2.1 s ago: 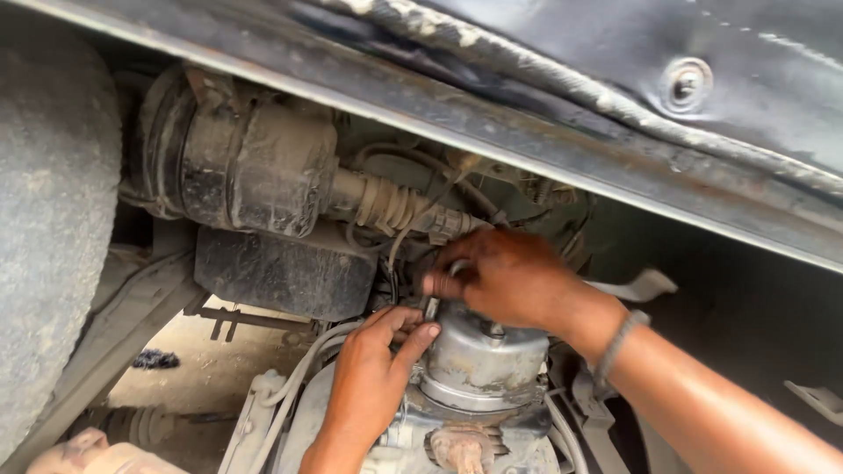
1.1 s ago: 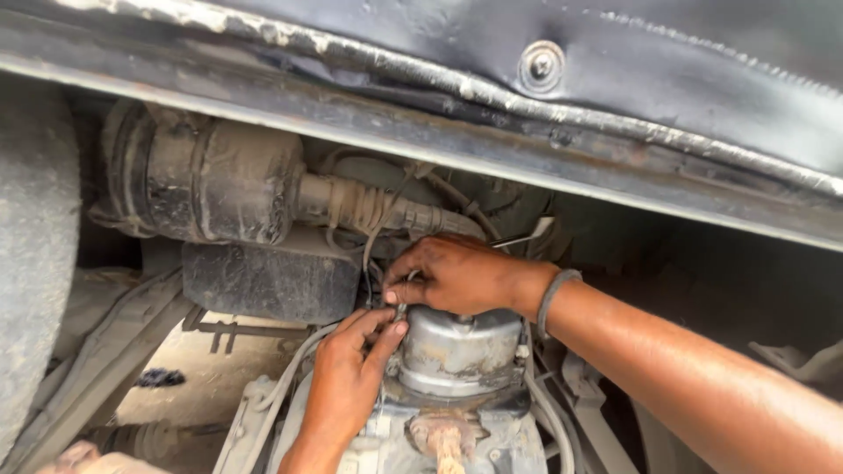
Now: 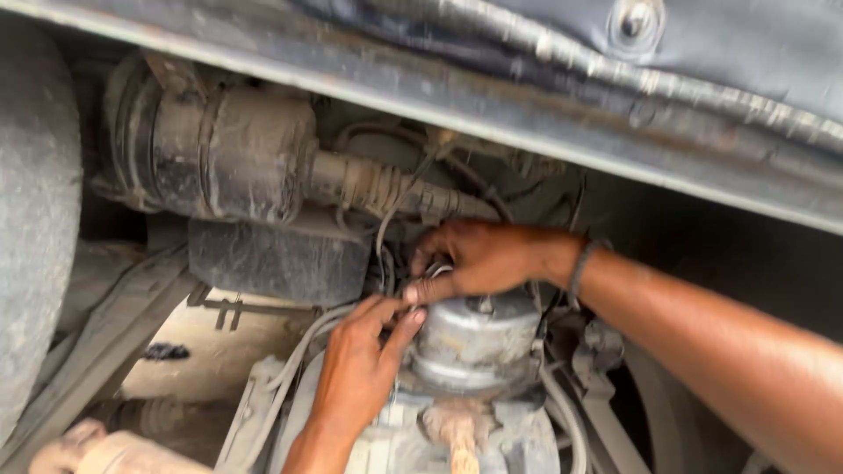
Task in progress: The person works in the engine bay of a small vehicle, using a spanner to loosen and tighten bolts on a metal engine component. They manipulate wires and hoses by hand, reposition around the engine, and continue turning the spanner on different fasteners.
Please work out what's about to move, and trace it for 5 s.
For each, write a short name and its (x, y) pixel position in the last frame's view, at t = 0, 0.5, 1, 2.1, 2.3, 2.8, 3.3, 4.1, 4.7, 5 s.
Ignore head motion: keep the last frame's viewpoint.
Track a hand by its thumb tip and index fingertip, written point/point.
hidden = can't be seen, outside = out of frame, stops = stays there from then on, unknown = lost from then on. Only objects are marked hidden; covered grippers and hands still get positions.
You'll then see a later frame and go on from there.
silver offset ring spanner: (454, 263) (516, 248) (539, 298) (509, 326) (531, 272) (521, 300) (524, 291) (523, 287) (512, 259) (508, 262)
left hand: (417, 319)/(407, 316) (418, 317)/(409, 312) (404, 308)/(398, 300) (399, 312)/(398, 301) (399, 308)/(393, 293) (398, 308)/(394, 297) stops
right hand: (408, 297)/(418, 273) (401, 291)/(407, 286) (393, 275)/(413, 275) (406, 303)/(413, 284) (400, 275)/(407, 274) (391, 272)/(407, 258) (398, 296)/(427, 306) (390, 293)/(414, 294) (388, 282)/(394, 278) (401, 291)/(393, 276)

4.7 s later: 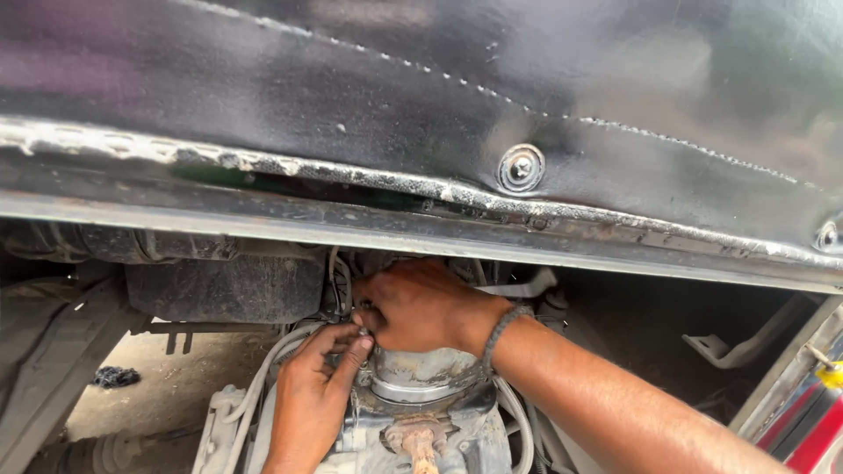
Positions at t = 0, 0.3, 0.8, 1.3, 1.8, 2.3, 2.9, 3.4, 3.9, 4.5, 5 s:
silver offset ring spanner: (474, 290) (471, 289) (469, 291) (462, 291) (437, 274) (441, 272) (448, 275) (473, 336) (486, 300) (465, 285) (476, 303)
right hand: (358, 324)/(364, 314) (371, 326)/(362, 308) (372, 320)/(366, 307) (368, 326)/(362, 304) (367, 325)/(355, 303) (369, 334)/(370, 323) (372, 333)/(361, 307) (353, 327)/(378, 301) (368, 306)/(380, 307) (368, 315)/(369, 310) (361, 298)/(382, 296)

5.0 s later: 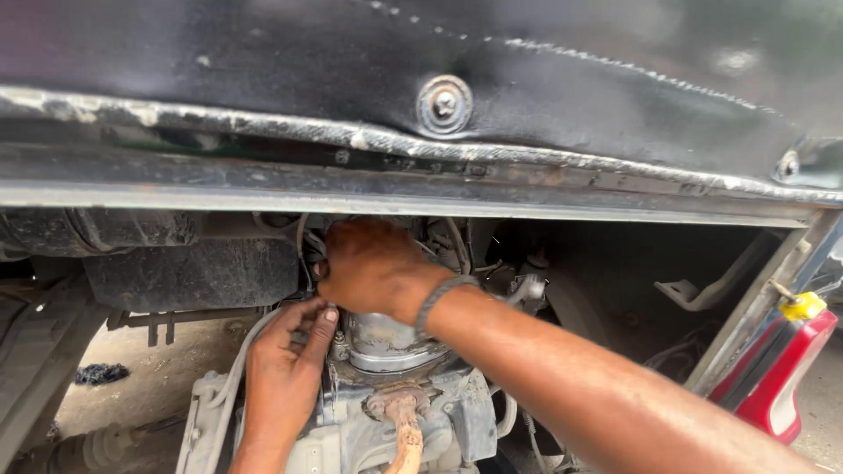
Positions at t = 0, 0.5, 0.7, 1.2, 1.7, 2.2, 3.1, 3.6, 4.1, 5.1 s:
silver offset ring spanner: (441, 276) (445, 291) (441, 254) (452, 291) (443, 314) (414, 259) (450, 309) (408, 247) (415, 269) (434, 268)
left hand: (335, 317)/(329, 307) (338, 325)/(333, 317) (338, 321)/(333, 315) (337, 322)/(333, 318) (335, 328)/(332, 322) (341, 326)/(333, 323) (336, 329)/(330, 324) (340, 328)/(328, 324) (338, 326)/(326, 329) (340, 327)/(332, 325)
right hand: (320, 279)/(345, 276) (326, 298)/(346, 281) (328, 291)/(330, 273) (322, 307)/(349, 298) (322, 317)/(336, 296) (319, 289)/(332, 285) (345, 311)/(349, 297) (318, 293)/(326, 284) (330, 301)/(331, 289) (328, 297)/(327, 294)

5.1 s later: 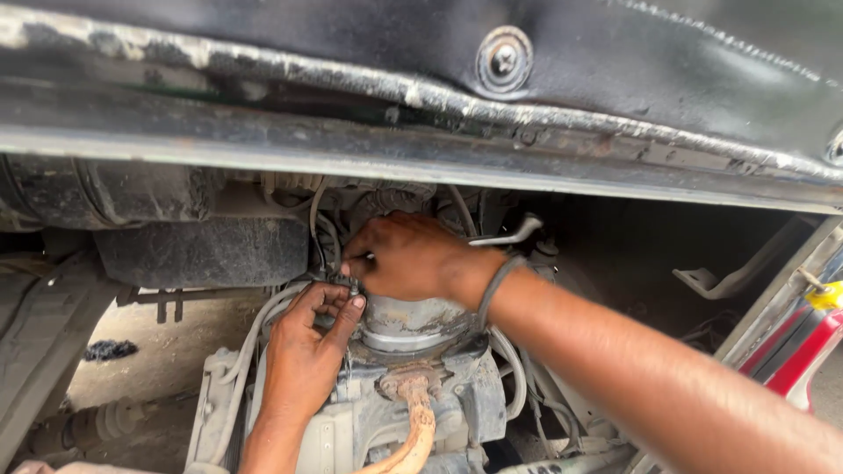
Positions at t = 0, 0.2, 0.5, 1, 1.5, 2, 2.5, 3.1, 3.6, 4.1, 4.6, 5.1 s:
silver offset ring spanner: (454, 245) (459, 296) (461, 238) (430, 241) (440, 251) (453, 248) (429, 237) (446, 261) (429, 233) (450, 271) (422, 232) (429, 302)
left hand: (359, 303)/(351, 301) (358, 307)/(352, 299) (360, 302)/(354, 293) (359, 303)/(347, 303) (354, 279)/(347, 247) (359, 274)/(356, 248) (354, 275)/(341, 252) (356, 270)/(349, 244) (358, 271)/(346, 252) (363, 277)/(357, 249) (358, 272)/(345, 255) (354, 270)/(353, 243)
right hand: (348, 273)/(346, 270) (353, 290)/(359, 262) (344, 265)/(357, 259) (374, 266)/(378, 230) (420, 272)/(422, 259) (434, 260)/(435, 259) (428, 244)/(418, 237) (465, 295)/(455, 270) (435, 239)/(420, 227) (443, 304)/(446, 303) (447, 247)/(431, 236) (412, 330)/(431, 287)

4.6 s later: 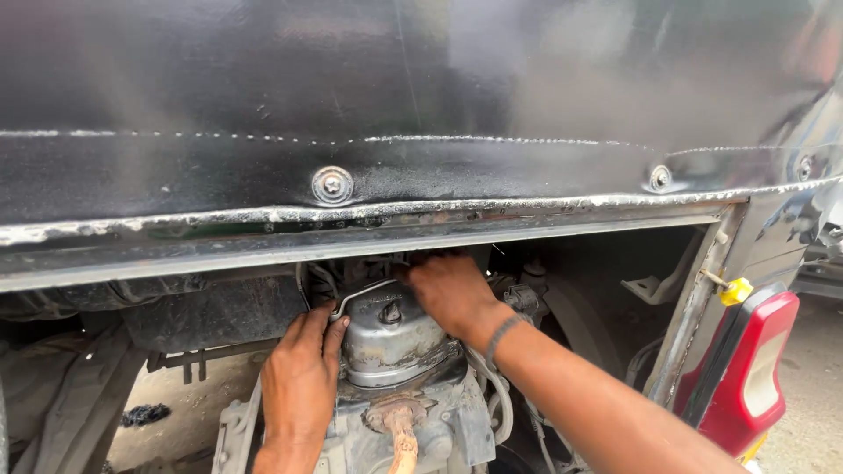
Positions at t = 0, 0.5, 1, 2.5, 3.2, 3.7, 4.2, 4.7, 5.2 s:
silver offset ring spanner: (399, 279) (405, 341) (406, 295) (412, 288) (412, 331) (409, 294) (402, 282) (420, 307) (394, 279)
right hand: (422, 289)/(409, 281) (393, 367)/(406, 327) (418, 320)/(421, 324) (427, 301)/(431, 306) (409, 344)/(425, 334) (419, 315)/(421, 310) (393, 292)/(395, 288) (413, 337)/(423, 327) (398, 283)/(398, 273)

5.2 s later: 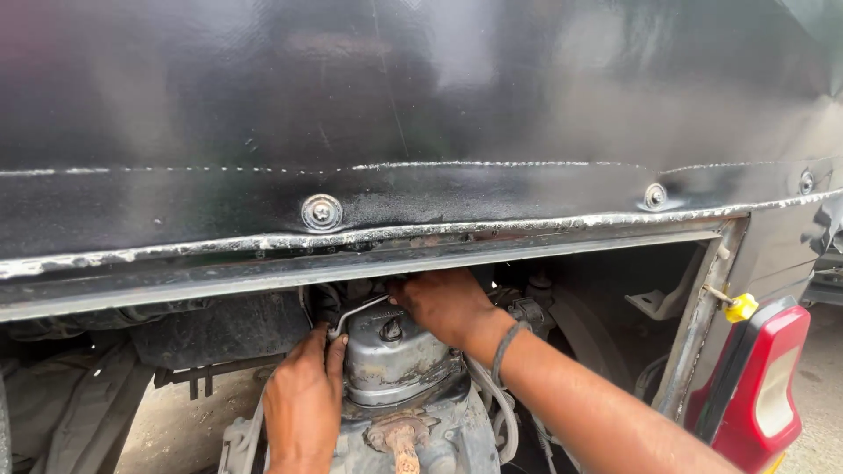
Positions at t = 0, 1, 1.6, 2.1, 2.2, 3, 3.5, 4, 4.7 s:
silver offset ring spanner: (395, 294) (411, 304) (424, 352) (404, 306) (396, 306) (420, 317) (398, 308) (409, 315) (410, 315)
left hand: (339, 341)/(322, 330) (345, 341)/(329, 329) (348, 340)/(340, 325) (339, 351)/(325, 337) (337, 351)/(319, 339) (343, 344)/(333, 330) stops
right hand: (398, 297)/(399, 287) (434, 315)/(416, 307) (427, 375)/(417, 336) (428, 325)/(419, 315) (415, 306)/(401, 298) (434, 340)/(431, 337) (411, 324)/(404, 316) (423, 348)/(424, 343) (429, 346)/(421, 330)

